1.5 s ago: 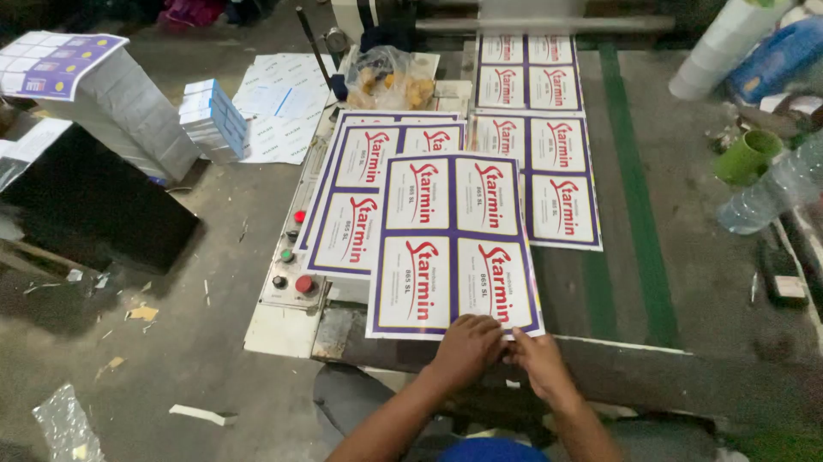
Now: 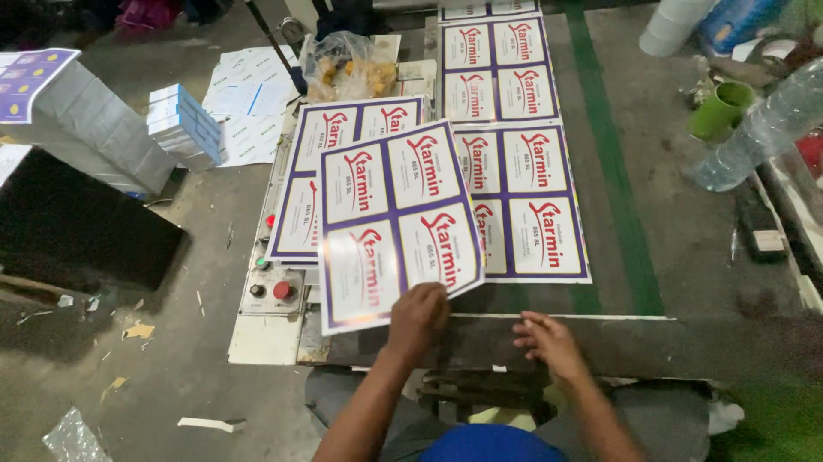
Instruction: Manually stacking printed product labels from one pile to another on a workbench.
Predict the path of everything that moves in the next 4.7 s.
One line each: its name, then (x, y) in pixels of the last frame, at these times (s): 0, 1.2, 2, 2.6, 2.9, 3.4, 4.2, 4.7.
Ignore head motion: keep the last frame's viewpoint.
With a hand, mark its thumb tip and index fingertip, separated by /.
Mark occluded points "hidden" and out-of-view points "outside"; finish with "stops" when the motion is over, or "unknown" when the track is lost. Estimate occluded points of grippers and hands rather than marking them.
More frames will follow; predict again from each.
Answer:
Starmin label sheet: (396, 221) (530, 260) (506, 210) stops
Starmin label sheet: (347, 139) (347, 139) (354, 187) (353, 189) (348, 185) (442, 246) (511, 221) (465, 81)
Starmin label sheet: hidden hidden hidden hidden hidden (340, 185) (357, 186) (347, 187)
left hand: (446, 301)/(443, 294) (392, 264)/(385, 248) (361, 228)/(350, 232) (343, 215)/(339, 224) (377, 240)/(375, 233) (464, 302)/(455, 294) (387, 261)/(381, 262) (344, 230)/(344, 242)
right hand: (530, 320)/(524, 316) (603, 358)/(596, 353) (582, 332)/(581, 321) (556, 335)/(551, 326) (519, 322)/(512, 312) (519, 315)/(513, 313) (565, 293)/(561, 289) (558, 299)/(557, 289)

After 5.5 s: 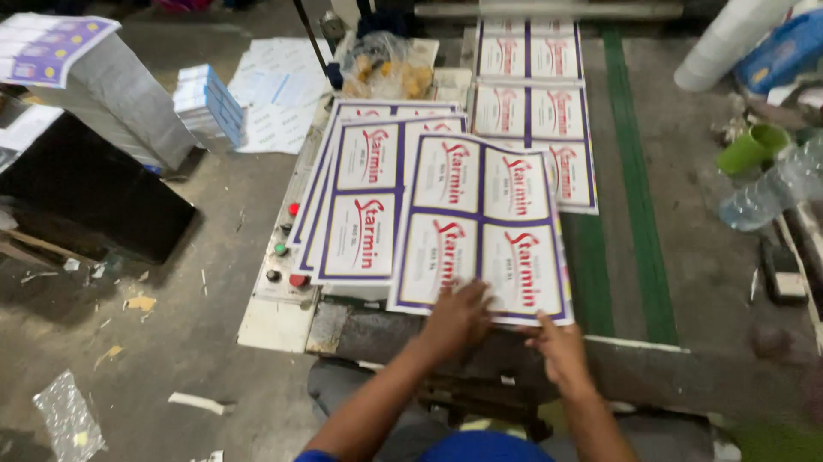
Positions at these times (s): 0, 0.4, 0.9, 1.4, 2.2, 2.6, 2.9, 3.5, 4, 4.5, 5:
Starmin label sheet: (478, 225) (550, 256) (538, 229) (551, 107) (551, 107) (551, 107) (551, 107) (551, 107) (551, 107) (551, 107) hidden
Starmin label sheet: (379, 195) (396, 191) (398, 201) (437, 214) (558, 271) (548, 257) (537, 232) (551, 172) stops
Starmin label sheet: hidden hidden hidden (349, 187) (398, 188) (400, 184) (401, 192) (435, 220) (498, 255) (563, 274) (557, 248)
Starmin label sheet: hidden hidden hidden hidden hidden hidden hidden (399, 144) (399, 144) (399, 144) (435, 175)
left hand: (490, 318)/(490, 297) (414, 285)/(409, 262) (405, 262)/(404, 263) (460, 297)/(471, 276) (416, 292)/(415, 265) (411, 264)/(409, 260) (418, 269)/(416, 266) (471, 314)/(472, 302) (431, 271)/(422, 253) (417, 267)/(414, 258) (412, 251)/(409, 253)
right hand: (538, 313)/(536, 305) (612, 352)/(606, 348) (586, 309)/(582, 309) (521, 320)/(516, 307) (605, 367)/(599, 362) (585, 360)/(583, 354) (570, 325)/(567, 321) (516, 322)/(509, 315) (575, 346)/(571, 342) (630, 384)/(625, 379) (599, 339)/(595, 337)

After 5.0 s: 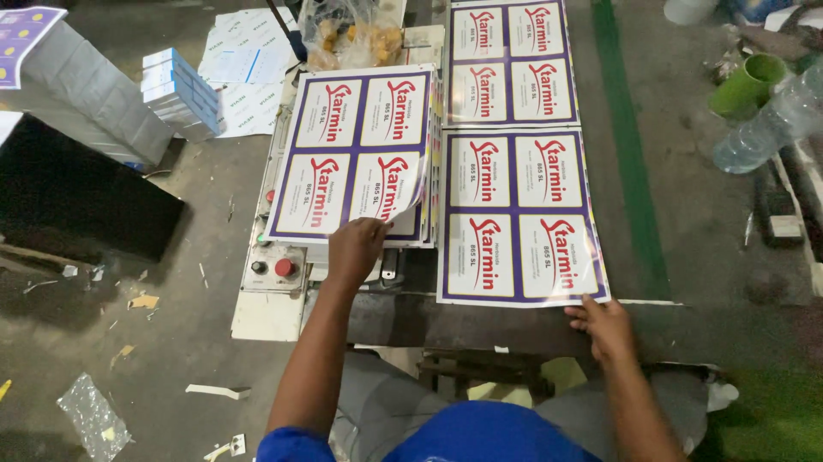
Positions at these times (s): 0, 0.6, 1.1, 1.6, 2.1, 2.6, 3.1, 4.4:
Starmin label sheet: (519, 213) (502, 149) (502, 149) (502, 149) (502, 149) (502, 149) (502, 149) hidden
Starmin label sheet: (356, 154) (352, 167) (435, 216) (538, 238) (519, 218) (502, 156) stops
Starmin label sheet: hidden hidden (350, 150) (350, 150) (356, 151) (351, 152) (414, 202) (518, 212)
Starmin label sheet: hidden hidden hidden hidden hidden hidden (319, 143) (356, 161)
left hand: (387, 228)/(384, 230) (425, 240)/(420, 237) (466, 281)/(463, 267) (384, 245)/(382, 236) (376, 236)/(378, 237) (344, 195)/(338, 195) (473, 300)/(472, 288) (379, 240)/(374, 244)
right hand: (586, 295)/(582, 292) (546, 289)/(542, 279) (531, 295)/(524, 292) (618, 335)/(614, 333) (584, 307)/(579, 305) (590, 303)/(585, 294) (489, 294)/(478, 291) (574, 292)/(574, 288)

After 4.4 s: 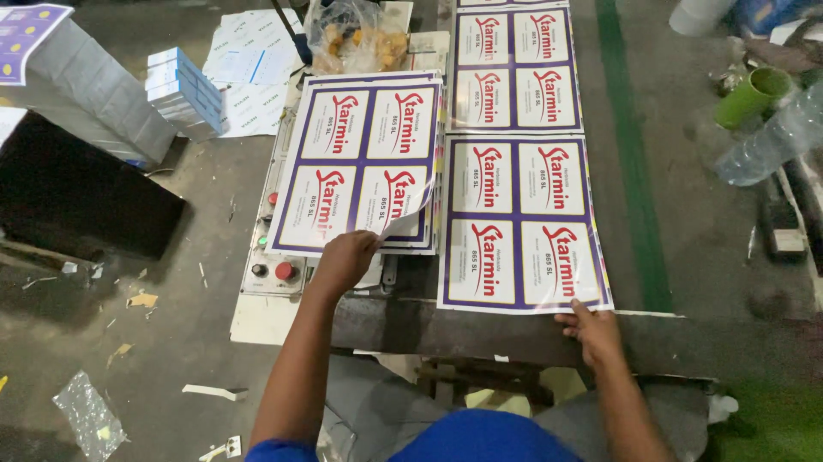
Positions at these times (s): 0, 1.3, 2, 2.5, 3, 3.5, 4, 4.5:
Starmin label sheet: (521, 219) (487, 14) (487, 14) (487, 14) (487, 14) (487, 14) hidden hidden
Starmin label sheet: (360, 164) (427, 220) (516, 215) (494, 20) stops
Starmin label sheet: hidden (338, 182) (359, 164) (348, 169) (396, 216) (497, 238) (527, 246) (515, 198)
Starmin label sheet: hidden hidden hidden hidden (346, 122) (363, 176) (355, 167) (355, 172)
left hand: (380, 243)/(375, 247) (468, 312)/(466, 290) (376, 255)/(376, 246) (334, 227)/(332, 219) (467, 304)/(469, 285) (423, 277)/(408, 253) (371, 245)/(370, 238) (376, 246)/(373, 241)
right hand: (574, 300)/(573, 296) (506, 305)/(501, 299) (582, 328)/(578, 325) (573, 289)/(566, 289) (489, 302)/(482, 293) (591, 324)/(588, 319) (598, 349)/(593, 346) (568, 283)/(566, 281)

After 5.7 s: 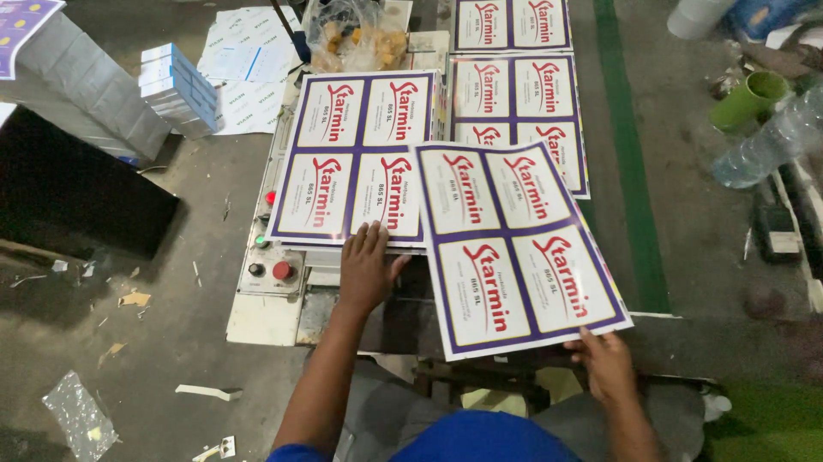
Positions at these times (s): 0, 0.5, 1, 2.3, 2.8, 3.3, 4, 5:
Starmin label sheet: (514, 240) (542, 254) (522, 208) (513, 115) (513, 44) stops
Starmin label sheet: (356, 153) (365, 153) (360, 159) (362, 189) (432, 157) (528, 196) (516, 50) (516, 50)
Starmin label sheet: hidden hidden hidden hidden (327, 183) (370, 182) (367, 183) (531, 228)
left hand: (403, 255)/(383, 230) (381, 241)/(380, 237) (361, 215)/(351, 220) (373, 263)/(369, 257) (488, 289)/(489, 277) (407, 281)/(404, 259) (394, 265)/(392, 254) (408, 268)/(390, 240)
right hand: (584, 330)/(577, 326) (600, 349)/(594, 345) (571, 288)/(564, 290) (511, 195)/(532, 170) (507, 281)/(494, 276) (588, 295)/(582, 292) (553, 223)/(548, 221) (585, 319)/(580, 315)

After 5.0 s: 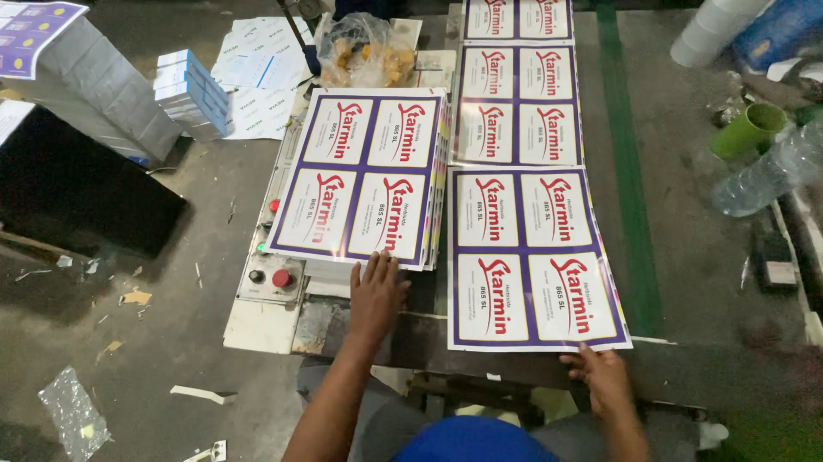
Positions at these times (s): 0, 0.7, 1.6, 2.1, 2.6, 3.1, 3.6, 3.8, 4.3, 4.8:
Starmin label sheet: (531, 253) (520, 209) (534, 69) (534, 69) (534, 69) (534, 69) (534, 69) (534, 69) hidden hidden
Starmin label sheet: (360, 172) (362, 175) (495, 237) (541, 259) (527, 231) (546, 125) stops
Starmin label sheet: hidden hidden (361, 173) (368, 171) (368, 172) (413, 217) (508, 247) (536, 269) (527, 267) (521, 226)
left hand: (408, 285)/(392, 257) (389, 252)/(387, 251) (432, 281)/(431, 267) (391, 261)/(389, 254) (374, 227)/(369, 226) (471, 309)/(471, 299) (433, 281)/(431, 268) (405, 280)/(390, 251) (389, 264)/(389, 258) (361, 229)/(357, 230)
right hand: (583, 344)/(578, 340) (560, 292)/(553, 290) (554, 327)/(547, 322) (610, 362)/(603, 358) (582, 319)/(576, 317) (506, 325)/(498, 315) (574, 336)/(568, 332) (607, 360)/(601, 358) (590, 365)/(583, 360) (578, 331)/(571, 327)

